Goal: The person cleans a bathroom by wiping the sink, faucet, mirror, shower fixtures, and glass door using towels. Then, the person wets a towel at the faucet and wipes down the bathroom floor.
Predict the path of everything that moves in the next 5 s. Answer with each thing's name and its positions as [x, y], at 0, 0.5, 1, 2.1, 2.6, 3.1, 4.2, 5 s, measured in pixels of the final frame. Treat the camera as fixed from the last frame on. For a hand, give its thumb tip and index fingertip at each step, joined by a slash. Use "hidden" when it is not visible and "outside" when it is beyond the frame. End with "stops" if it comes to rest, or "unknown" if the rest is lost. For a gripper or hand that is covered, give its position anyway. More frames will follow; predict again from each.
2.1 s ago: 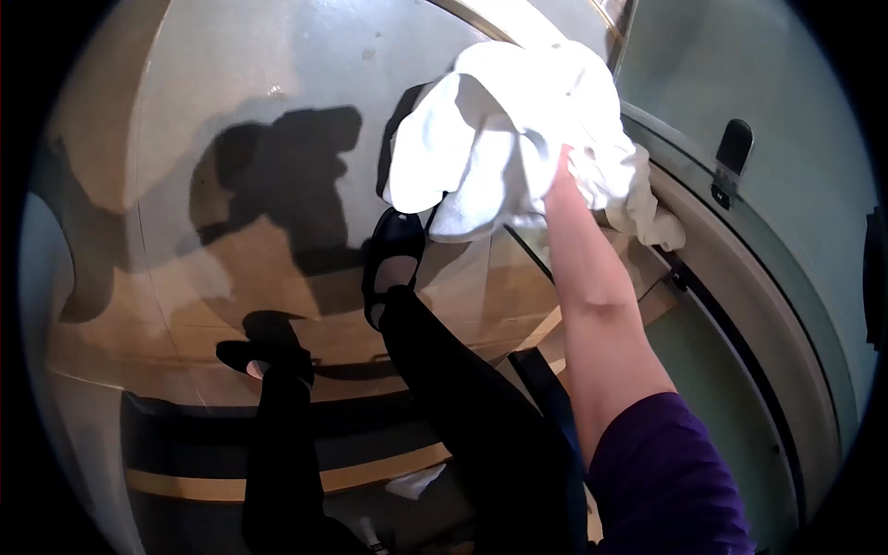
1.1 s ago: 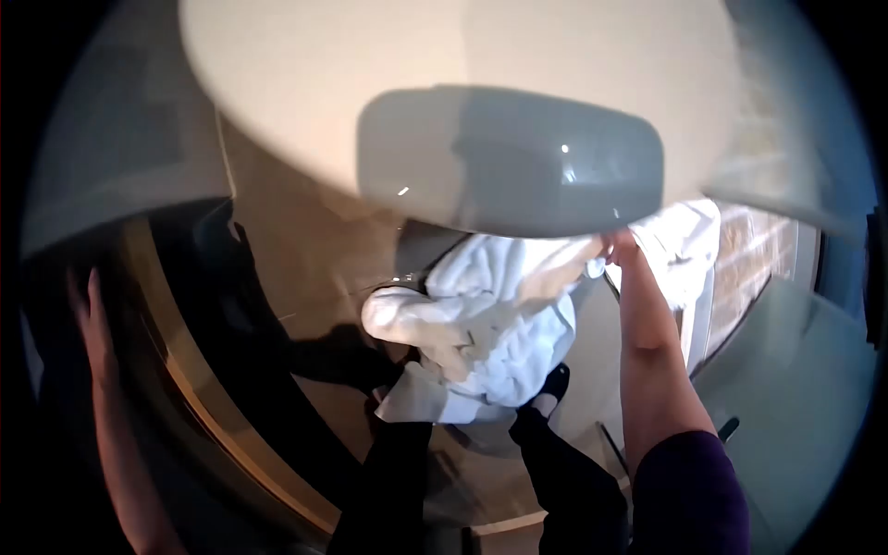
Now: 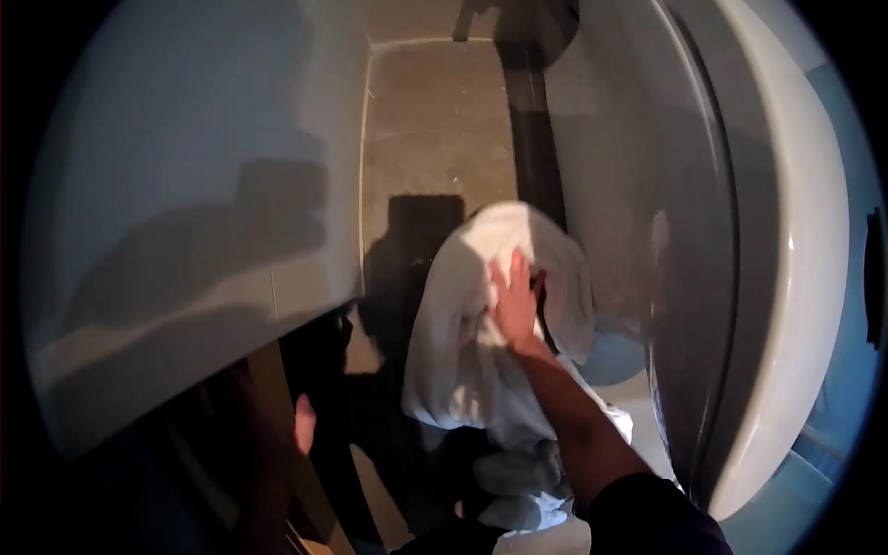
large white towel: [493, 340] [485, 221] [486, 219] hidden [470, 179] [468, 115] [498, 112] [472, 237]
left hand: [298, 397]/[229, 358] [311, 426]/[230, 379] [305, 427]/[222, 384] unknown
right hand: [486, 298]/[494, 255] [509, 114]/[531, 94] [491, 116]/[514, 82] unknown

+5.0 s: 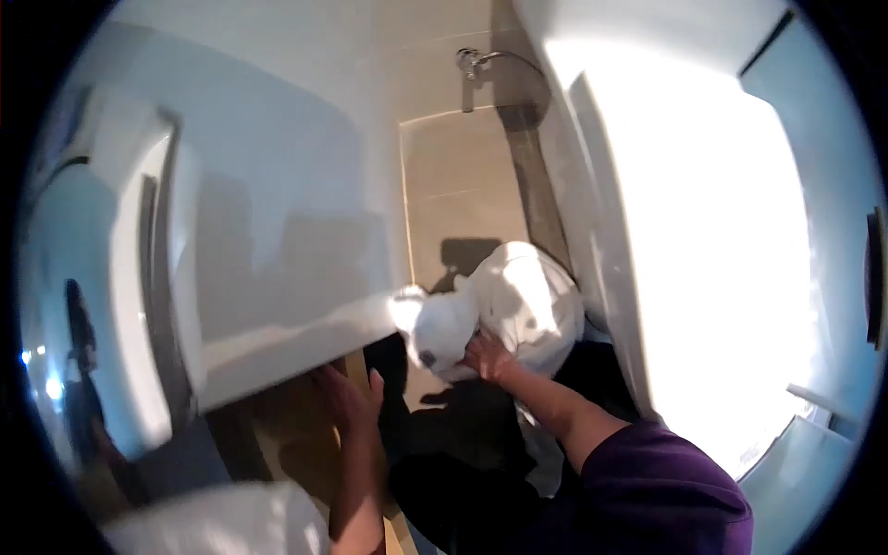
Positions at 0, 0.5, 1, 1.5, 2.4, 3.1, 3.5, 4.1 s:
large white towel: [499, 316] [496, 359] [524, 354] [562, 358] [607, 417] [505, 524] [538, 542] outside
left hand: [366, 371]/[318, 352] [363, 350]/[318, 338] [475, 408]/[458, 368] [490, 383]/[495, 352] [555, 451]/[552, 438] outside/[438, 552] outside outside
right hand: [466, 361]/[458, 346] [512, 390]/[545, 359] [611, 396]/[586, 389] [656, 395]/[674, 370] [713, 453]/[718, 440] [579, 514]/[570, 509] [605, 550]/[592, 544] outside

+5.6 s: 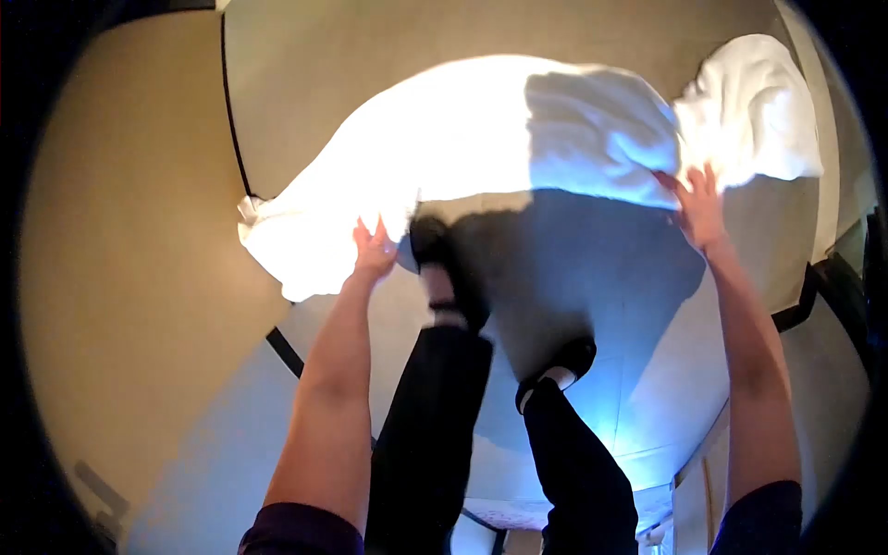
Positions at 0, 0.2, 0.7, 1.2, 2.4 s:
large white towel: [513, 132] [556, 157] [503, 240] [637, 278] [607, 425]
left hand: [394, 245]/[382, 212] [438, 229]/[447, 187] [399, 314]/[400, 292] [541, 371]/[518, 348] [548, 462]/[531, 446]
right hand: [681, 203]/[660, 169] [716, 280]/[710, 246] [678, 283]/[666, 259] [771, 281]/[753, 271] [675, 446]/[672, 435]

